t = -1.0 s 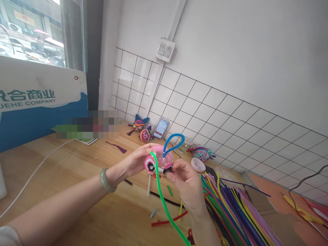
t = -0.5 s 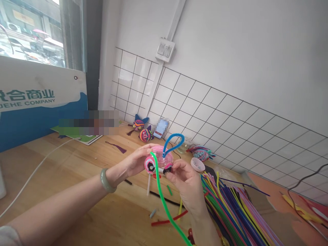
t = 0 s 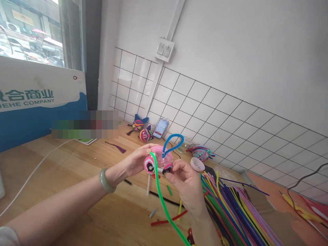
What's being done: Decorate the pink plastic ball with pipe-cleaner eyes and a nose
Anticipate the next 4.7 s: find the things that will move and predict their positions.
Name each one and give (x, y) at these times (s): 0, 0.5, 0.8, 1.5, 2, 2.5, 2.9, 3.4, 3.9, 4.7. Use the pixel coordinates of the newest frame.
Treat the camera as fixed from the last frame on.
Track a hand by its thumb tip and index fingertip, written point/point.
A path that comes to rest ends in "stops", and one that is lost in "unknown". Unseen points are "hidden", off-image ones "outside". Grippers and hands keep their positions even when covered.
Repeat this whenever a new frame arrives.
long green pipe cleaner: (163, 202) (163, 202) (163, 201) (163, 201) (163, 201) (162, 201) (161, 202) (167, 200) (177, 198) (178, 193)
right hand: (166, 173)/(174, 173) (167, 174)/(176, 176) (166, 173)/(176, 176) (166, 174)/(176, 176) (166, 174)/(176, 176) (166, 173)/(175, 176) (165, 174)/(173, 176) (166, 173)/(171, 169) (166, 178)/(166, 172) (172, 178)/(166, 173)

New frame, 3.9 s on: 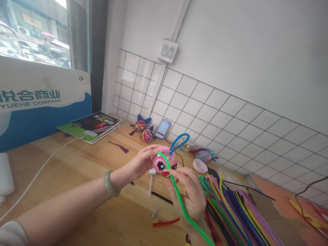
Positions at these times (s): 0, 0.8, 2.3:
right hand: (169, 179)/(170, 173) (175, 179)/(170, 174) (178, 179)/(173, 171)

